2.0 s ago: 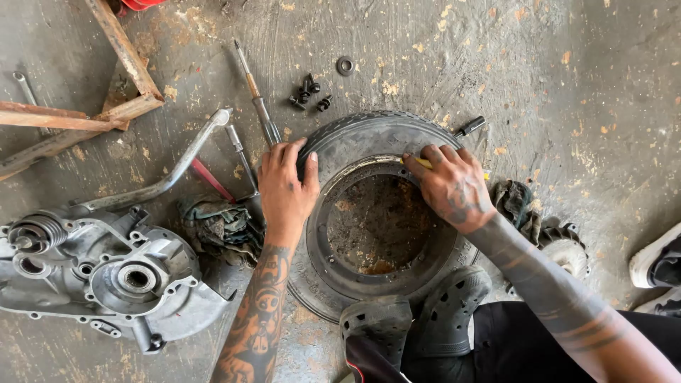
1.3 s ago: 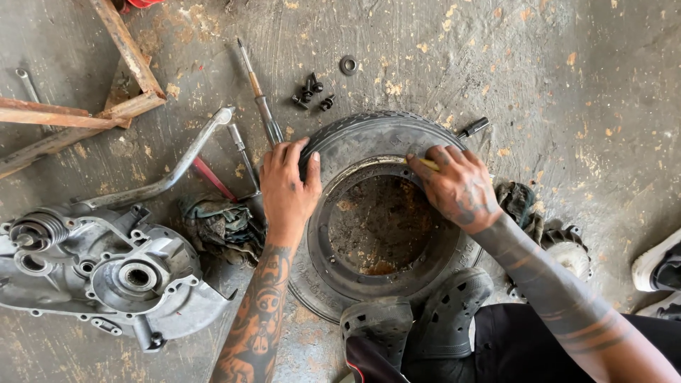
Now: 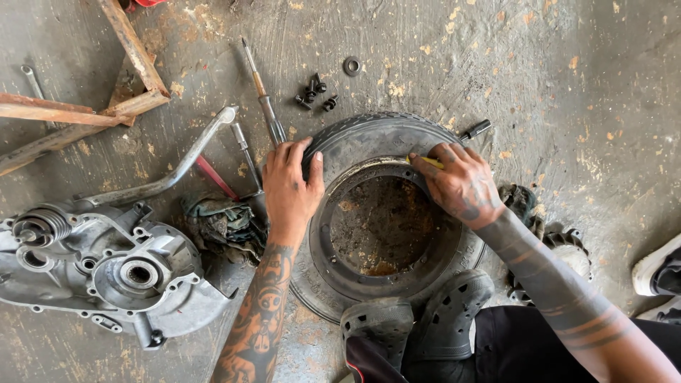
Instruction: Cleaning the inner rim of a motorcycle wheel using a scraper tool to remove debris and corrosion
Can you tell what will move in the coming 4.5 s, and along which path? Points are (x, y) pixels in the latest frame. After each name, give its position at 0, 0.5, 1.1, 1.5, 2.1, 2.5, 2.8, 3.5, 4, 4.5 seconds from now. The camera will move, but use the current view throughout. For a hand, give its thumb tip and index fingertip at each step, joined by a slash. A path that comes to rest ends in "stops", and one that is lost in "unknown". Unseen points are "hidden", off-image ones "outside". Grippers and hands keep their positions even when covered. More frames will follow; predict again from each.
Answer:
yellow utility knife scraper: (439, 165) (438, 166) (440, 167) (440, 169) (437, 168) (430, 167) (429, 167) (422, 171) (421, 167) (414, 170)
right hand: (429, 167)/(416, 160) (424, 169)/(410, 161) (425, 169)/(412, 162) (426, 171)/(412, 164) (422, 171)/(411, 164) (416, 168)/(401, 159) (415, 169)/(406, 157) (407, 172)/(396, 162) (406, 170)/(395, 161) (401, 171)/(388, 164)

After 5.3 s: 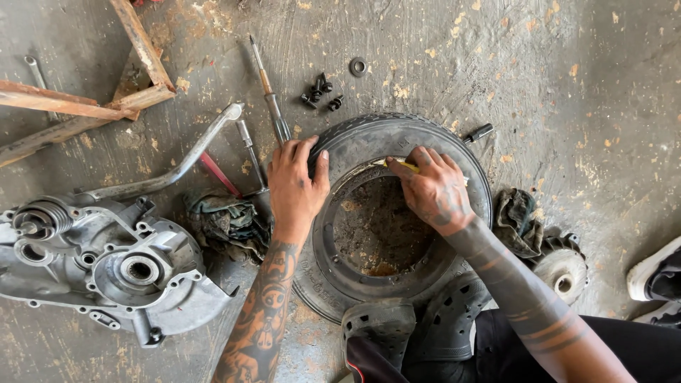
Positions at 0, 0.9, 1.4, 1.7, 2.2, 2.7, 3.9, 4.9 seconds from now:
yellow utility knife scraper: (416, 169) (430, 168) (418, 168) (406, 172) (432, 169) (435, 167) (436, 168) (415, 172)
right hand: (404, 170)/(391, 164) (418, 170)/(406, 159) (406, 173)/(401, 161) (393, 177)/(386, 165) (420, 168)/(413, 158) (423, 168)/(410, 158) (426, 170)/(412, 159) (403, 179)/(397, 166)

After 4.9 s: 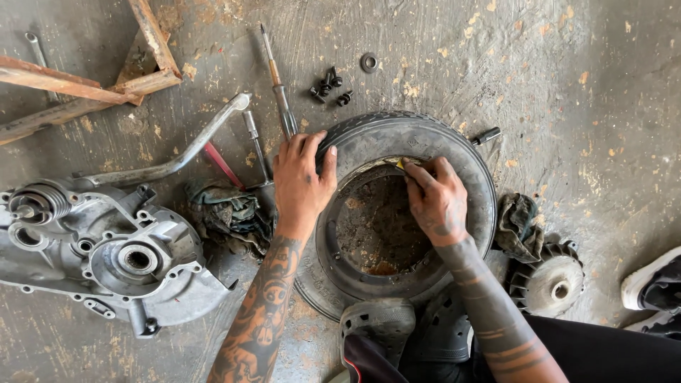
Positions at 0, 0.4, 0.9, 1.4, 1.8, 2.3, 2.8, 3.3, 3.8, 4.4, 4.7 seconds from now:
yellow utility knife scraper: (421, 171) (407, 183) (408, 182) (390, 184) (380, 190) (381, 187) (390, 184) (388, 186) (377, 195) stops
right hand: (409, 178)/(404, 164) (396, 184)/(390, 170) (396, 183)/(392, 170) (377, 188)/(368, 177) (368, 194)/(358, 186) (370, 191)/(361, 187) (379, 188)/(377, 178) (379, 191)/(375, 175) (369, 199)/(364, 189) (376, 198)/(374, 179) (372, 198)/(368, 186)

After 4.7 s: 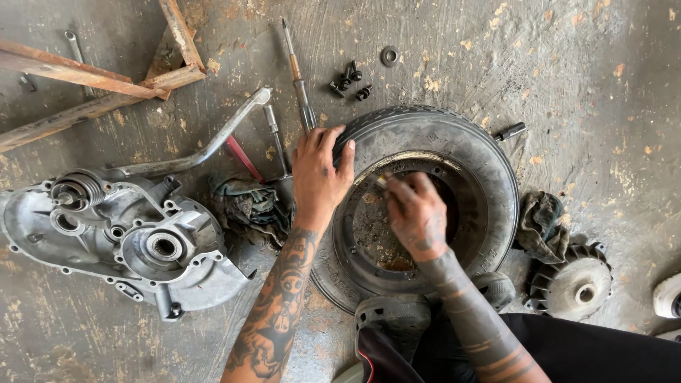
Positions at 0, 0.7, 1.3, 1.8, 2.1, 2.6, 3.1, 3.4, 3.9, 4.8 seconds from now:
yellow utility knife scraper: (399, 190) (404, 187) (404, 188) (398, 192) (398, 188) (386, 195) (386, 193) (387, 199) (390, 196) (399, 186)
left hand: (351, 144)/(344, 129) (351, 146)/(344, 128) (350, 144)/(344, 128) (350, 142)/(345, 128) (352, 144)/(345, 128) (351, 144)/(346, 128) (347, 143)/(345, 129) (341, 143)/(343, 132) stops
right hand: (390, 193)/(386, 181) (394, 191)/(393, 178) (394, 190)/(392, 179) (388, 190)/(388, 174) (384, 190)/(380, 177) (372, 200)/(364, 192) (376, 201)/(370, 197) (377, 205)/(363, 200) (379, 202)/(366, 194) (390, 191)/(383, 181)

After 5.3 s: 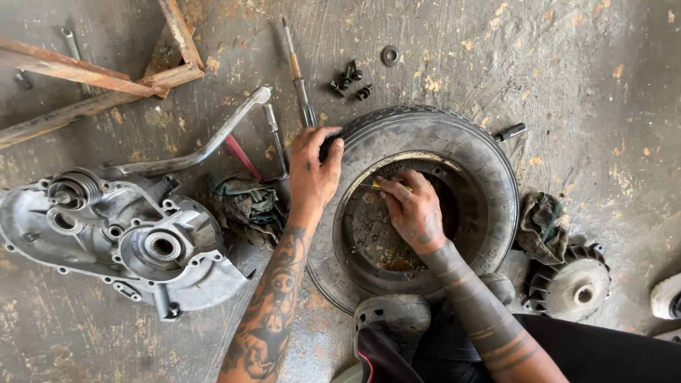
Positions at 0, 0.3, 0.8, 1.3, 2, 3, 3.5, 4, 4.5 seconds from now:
yellow utility knife scraper: (397, 189) (402, 183) (392, 192) (394, 189) (390, 193) (391, 193) (386, 194) stops
right hand: (384, 193)/(379, 183) (389, 187)/(385, 174) (378, 196)/(375, 187) (382, 193)/(378, 181) (377, 197)/(372, 182) (376, 191)/(378, 184) (369, 195)/(368, 190) (369, 197)/(367, 186) (373, 204)/(368, 202)

